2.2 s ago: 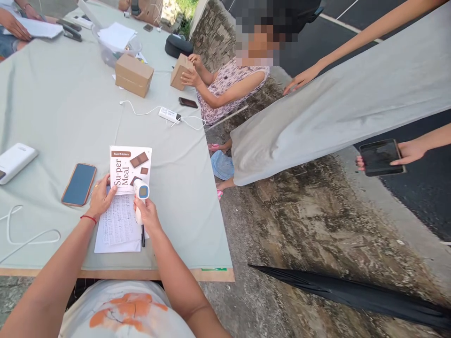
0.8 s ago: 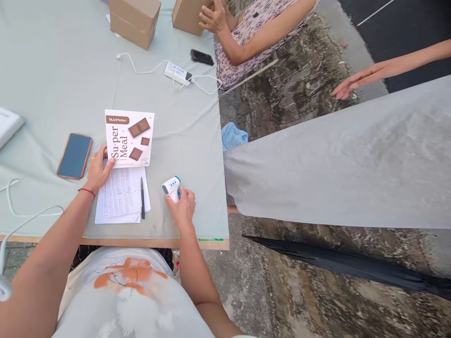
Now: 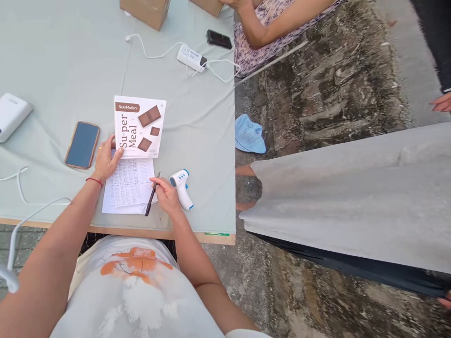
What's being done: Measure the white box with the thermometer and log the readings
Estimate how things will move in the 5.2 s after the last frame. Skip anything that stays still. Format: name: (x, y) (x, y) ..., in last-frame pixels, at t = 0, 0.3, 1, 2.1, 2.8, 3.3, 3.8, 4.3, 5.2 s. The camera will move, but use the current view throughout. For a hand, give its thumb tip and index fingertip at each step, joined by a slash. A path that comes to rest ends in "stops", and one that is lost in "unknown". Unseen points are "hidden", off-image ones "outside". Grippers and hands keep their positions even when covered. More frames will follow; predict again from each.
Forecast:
white and blue infrared thermometer: (182, 188) (182, 188) (182, 188) (182, 188) (182, 188) (182, 188) (182, 188) (182, 188) (148, 159)
black pen: (152, 195) (173, 200) (160, 207) (158, 206) (159, 207) (160, 208) (161, 208) (147, 196) (147, 196)
right hand: (153, 186)/(148, 180) (153, 195)/(149, 192) (143, 200)/(147, 205) (143, 201)/(146, 206) (145, 201)/(148, 205) (145, 201)/(148, 205) (146, 200)/(148, 204) (164, 190)/(155, 181) (141, 164)/(143, 167)

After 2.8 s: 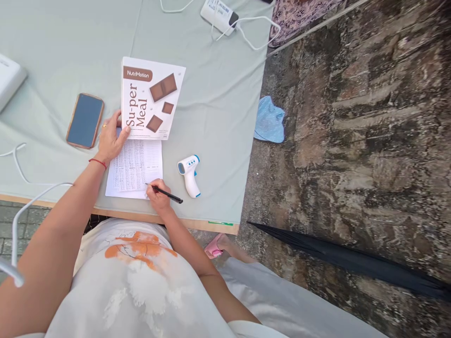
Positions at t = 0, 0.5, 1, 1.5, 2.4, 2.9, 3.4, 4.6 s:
white and blue infrared thermometer: (190, 175) (190, 175) (190, 175) (190, 175) (154, 140) (154, 141) (154, 141) (182, 163)
black pen: (164, 192) (165, 193) (166, 193) (152, 181) stops
right hand: (148, 186)/(151, 190) (149, 186)/(151, 189) (149, 185)/(151, 189) (169, 175)/(160, 166) (147, 146)/(148, 149) (145, 146)/(146, 147) (146, 147)/(146, 146) (169, 171)/(165, 165)

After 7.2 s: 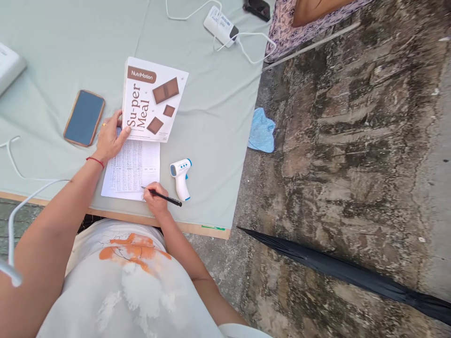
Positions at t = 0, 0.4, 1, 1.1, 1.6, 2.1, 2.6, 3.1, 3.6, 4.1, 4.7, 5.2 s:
white Super Meal box: (153, 100) (153, 100) (153, 100) (153, 99) (152, 99) (146, 106) (142, 107) (143, 107) (143, 105) stops
white and blue infrared thermometer: (180, 177) (180, 177) (180, 177) (180, 177) (180, 177) (177, 170) (163, 146) (155, 141) (155, 141) (174, 152) (177, 170) (181, 177)
black pen: (162, 196) (162, 196) (164, 197) (163, 196) (162, 194) (148, 180) stops
right hand: (145, 190)/(146, 193) (146, 190)/(147, 193) (147, 190)/(148, 193) (147, 190)/(148, 193) (154, 182)/(149, 177) (169, 178)/(176, 168) (154, 153)/(156, 161) (147, 147)/(148, 155) (147, 147)/(148, 153) (159, 158)/(161, 162) (169, 176)/(177, 171) (152, 172)/(140, 168)

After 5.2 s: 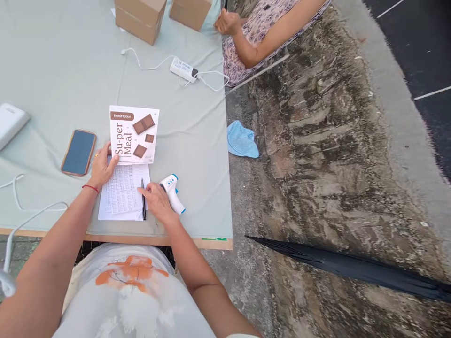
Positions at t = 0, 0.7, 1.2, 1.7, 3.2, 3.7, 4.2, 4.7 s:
black pen: (143, 199) (166, 216) (159, 217) stops
right hand: (147, 193)/(136, 190) (151, 207)/(152, 209) (142, 212)/(146, 215) stops

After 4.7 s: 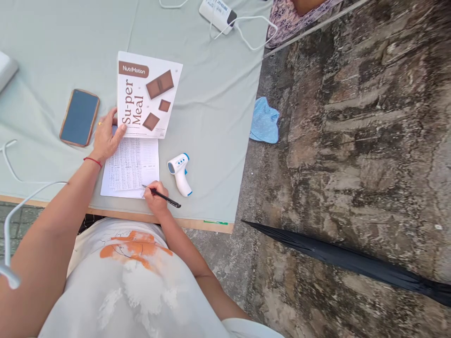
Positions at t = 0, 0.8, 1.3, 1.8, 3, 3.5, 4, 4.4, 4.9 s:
white Super Meal box: (147, 95) (148, 95) (146, 97) (138, 104) (139, 103) (139, 100) (141, 98) (145, 97) (148, 97)
white and blue infrared thermometer: (180, 173) (180, 173) (180, 173) (173, 157) (157, 142) (173, 158) (183, 172) stops
black pen: (162, 196) (163, 196) (149, 179) (146, 179) (146, 179) (146, 179) (146, 179) (144, 187) (167, 196)
right hand: (146, 189)/(149, 192) (148, 188)/(150, 193) (160, 176)/(149, 166) (167, 164)/(167, 165) (147, 148)/(150, 149) (167, 164)/(171, 160) (158, 171)/(150, 165) (157, 186)/(157, 188) (146, 188)/(149, 190)

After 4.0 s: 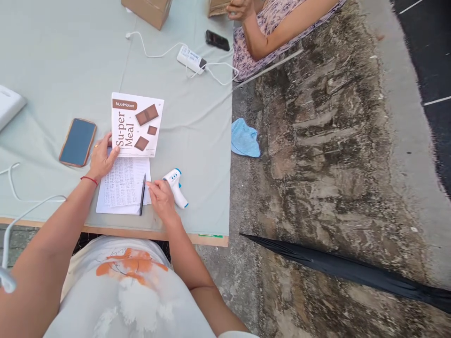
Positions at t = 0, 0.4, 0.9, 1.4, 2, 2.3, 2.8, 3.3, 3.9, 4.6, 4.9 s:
black pen: (142, 194) (140, 204) (162, 212) (160, 210) (158, 208) (156, 205) (155, 205) (156, 205) (158, 204) stops
left hand: (119, 148)/(114, 133) (122, 148)/(117, 134) (122, 149)/(119, 134) (128, 174)/(124, 157) (130, 211)/(132, 202) stops
right hand: (154, 188)/(146, 183) (153, 202)/(153, 204) (142, 204)/(146, 206) (141, 204)/(144, 206) (141, 202)/(143, 205) (139, 201)/(141, 203) (139, 201)/(141, 204) (140, 201)/(142, 203) stops

